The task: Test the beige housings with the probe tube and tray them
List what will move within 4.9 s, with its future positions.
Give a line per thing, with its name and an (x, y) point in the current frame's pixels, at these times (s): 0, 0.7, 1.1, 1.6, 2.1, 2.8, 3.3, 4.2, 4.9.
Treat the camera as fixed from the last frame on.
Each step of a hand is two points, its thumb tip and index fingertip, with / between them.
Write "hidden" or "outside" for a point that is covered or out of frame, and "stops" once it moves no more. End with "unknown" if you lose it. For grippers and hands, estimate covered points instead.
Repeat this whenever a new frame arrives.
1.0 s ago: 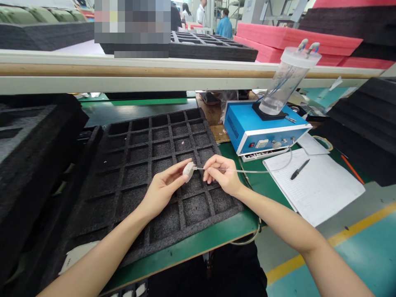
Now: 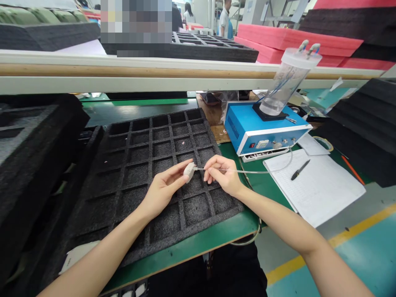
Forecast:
beige housing: (189, 172) (189, 172) (190, 172) (190, 171) (190, 171) (95, 205) (102, 214) stops
left hand: (191, 176)/(193, 161) (192, 176)/(193, 161) (191, 176)/(193, 161) (191, 176)/(192, 161) (190, 176)/(192, 161) (84, 206)/(96, 193) (91, 219)/(106, 202) outside outside
right hand: (206, 171)/(207, 171) (206, 171)/(206, 171) (206, 171)/(207, 171) (207, 171)/(206, 170) (207, 171)/(206, 171) (212, 166)/(211, 165) (211, 167)/(210, 167) (206, 170)/(207, 172) (204, 169)/(206, 173)

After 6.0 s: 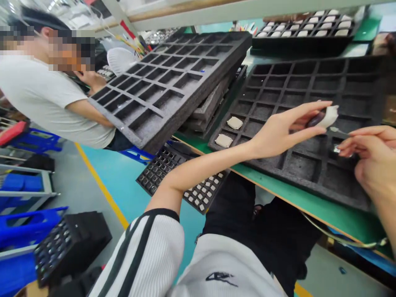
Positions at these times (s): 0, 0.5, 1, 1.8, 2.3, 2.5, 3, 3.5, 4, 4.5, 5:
clear probe tube: (387, 147) outside outside outside outside outside outside outside outside stops
beige housing: (328, 117) (324, 114) (326, 123) (326, 124) (326, 124) (329, 124) (326, 125) stops
left hand: (324, 125)/(341, 102) (322, 121)/(335, 106) (325, 130)/(340, 115) (326, 130)/(340, 115) (326, 131)/(341, 116) (327, 131)/(342, 116) (331, 130)/(335, 118) stops
right hand: (357, 132)/(357, 133) (365, 137)/(364, 137) (358, 132)/(355, 134) (359, 132)/(355, 135) (358, 132)/(355, 135) (357, 133)/(354, 136) (355, 134)/(354, 134) stops

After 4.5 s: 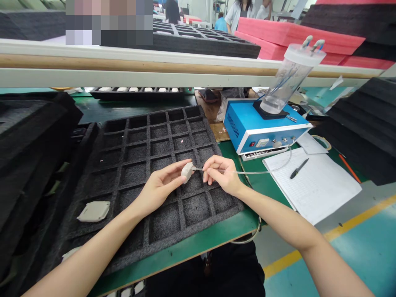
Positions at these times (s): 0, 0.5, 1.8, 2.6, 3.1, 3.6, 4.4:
clear probe tube: (251, 173) (251, 173) (251, 173) (251, 173) (251, 173) (251, 173) (260, 174)
beige housing: (187, 172) (188, 172) (187, 172) (187, 172) (187, 172) (187, 172) (161, 158)
left hand: (190, 177)/(193, 161) (190, 177)/(193, 161) (190, 177)/(192, 161) (190, 177)/(192, 161) (190, 178)/(193, 161) (189, 177)/(192, 161) (152, 155)/(164, 153)
right hand: (207, 172)/(205, 171) (206, 173)/(205, 172) (205, 173)/(205, 172) (205, 173)/(205, 172) (206, 172)/(205, 172) (206, 173)/(205, 172) (211, 165)/(211, 166)

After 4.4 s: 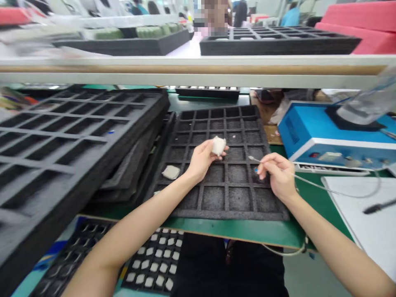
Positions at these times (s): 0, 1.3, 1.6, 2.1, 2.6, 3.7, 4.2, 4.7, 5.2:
clear probe tube: (322, 188) (308, 184) (298, 179) (295, 181) (302, 183) (323, 186) (317, 187) stops
beige housing: (218, 146) (180, 155) (176, 155) stops
beige housing: hidden hidden hidden hidden hidden (229, 148) (224, 157) (223, 163) (230, 166)
left hand: (214, 142)/(220, 142) (178, 159)/(178, 144) outside/(190, 281) (73, 96)/(88, 98) (106, 103)/(111, 97) (232, 152)/(233, 139) (228, 152)/(232, 152) (227, 165)/(234, 160) (236, 175)/(235, 163)
right hand: (261, 163)/(261, 164) (254, 170)/(254, 170) (253, 169)/(254, 170) (251, 169)/(251, 172) (251, 168)/(250, 173) (253, 171)/(250, 171) (254, 170)/(253, 171) stops

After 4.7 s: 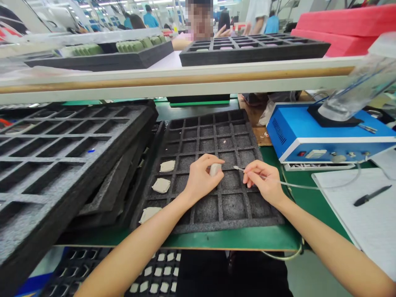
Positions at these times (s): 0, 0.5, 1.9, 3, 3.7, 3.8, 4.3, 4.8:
clear probe tube: (308, 187) (307, 187) (305, 187) (300, 187) stops
beige housing: (215, 170) (223, 172) (231, 166) stops
left hand: (220, 172)/(226, 166) (229, 181)/(227, 169) (233, 172)/(235, 156) stops

